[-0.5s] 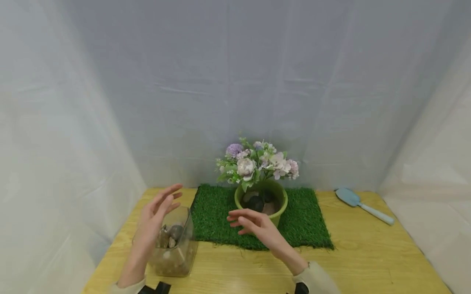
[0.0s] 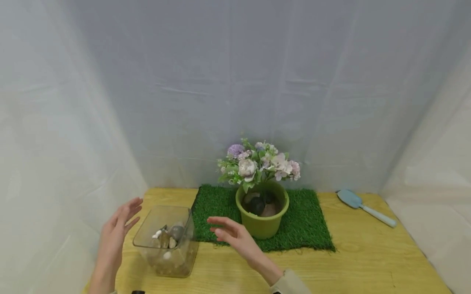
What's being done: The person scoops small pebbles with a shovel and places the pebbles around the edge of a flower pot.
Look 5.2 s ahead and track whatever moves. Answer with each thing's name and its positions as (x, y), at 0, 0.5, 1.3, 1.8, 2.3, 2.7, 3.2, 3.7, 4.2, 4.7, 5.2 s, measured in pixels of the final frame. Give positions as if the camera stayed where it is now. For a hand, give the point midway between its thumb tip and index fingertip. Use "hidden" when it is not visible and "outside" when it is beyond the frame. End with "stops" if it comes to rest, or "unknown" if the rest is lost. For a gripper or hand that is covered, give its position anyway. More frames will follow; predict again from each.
clear plastic container of pebbles: (167, 242) (167, 242) (168, 242) (167, 243) (178, 247) (188, 249) (205, 250) (222, 253) (246, 255) (263, 255) (263, 255)
left hand: (132, 198) (144, 211) (144, 212) (144, 214) (153, 219) (164, 218) (180, 222) (198, 226) (218, 229) (234, 226) (234, 220)
right hand: (208, 221) (203, 224) (182, 222) (180, 225) (189, 232) (198, 234) (218, 236) (236, 238) (259, 241) (276, 240) (277, 240)

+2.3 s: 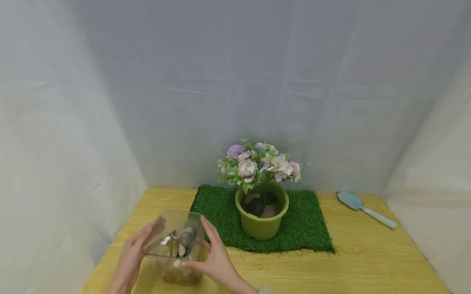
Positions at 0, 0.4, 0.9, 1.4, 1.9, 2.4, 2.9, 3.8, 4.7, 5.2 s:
clear plastic container of pebbles: (177, 247) (187, 250) (204, 251) (222, 254) (246, 256) (263, 257) stops
left hand: (152, 219) (164, 219) (180, 223) (197, 227) (218, 229) (233, 226) (233, 221) (240, 228) stops
right hand: (188, 233) (197, 235) (217, 237) (236, 239) (259, 242) (275, 242) (277, 242) (281, 240) (344, 205) (358, 210)

